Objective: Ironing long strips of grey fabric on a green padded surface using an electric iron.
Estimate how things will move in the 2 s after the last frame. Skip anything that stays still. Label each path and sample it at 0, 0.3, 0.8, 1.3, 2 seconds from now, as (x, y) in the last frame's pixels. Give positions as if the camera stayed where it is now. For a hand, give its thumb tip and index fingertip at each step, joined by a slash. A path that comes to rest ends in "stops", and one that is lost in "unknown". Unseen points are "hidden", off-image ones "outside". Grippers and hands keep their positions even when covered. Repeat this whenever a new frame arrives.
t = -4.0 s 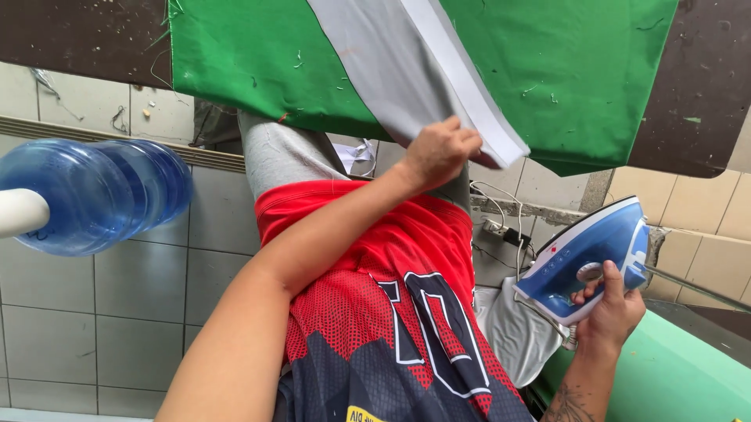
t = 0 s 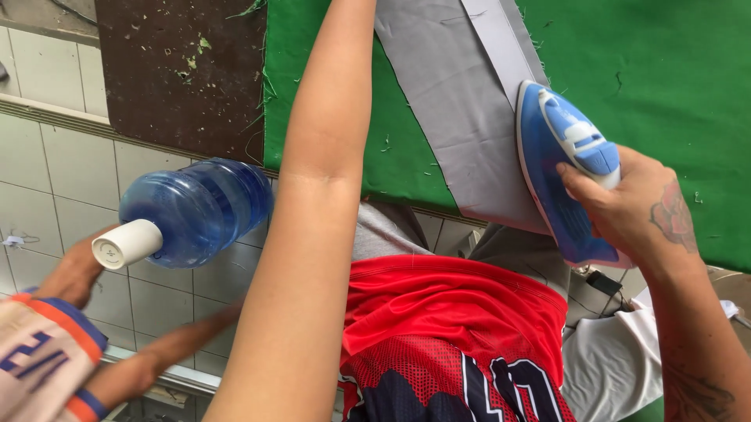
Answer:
blue and white electric iron: (563, 170) (567, 163) (558, 144) (554, 145) (544, 157)
long grey fabric strip: (452, 82) (452, 82) (452, 82) (452, 82) (420, 111)
right hand: (566, 170)/(592, 197) (563, 164)/(592, 189) (556, 139)/(584, 165) (548, 134)/(567, 162) (540, 130)/(567, 160)

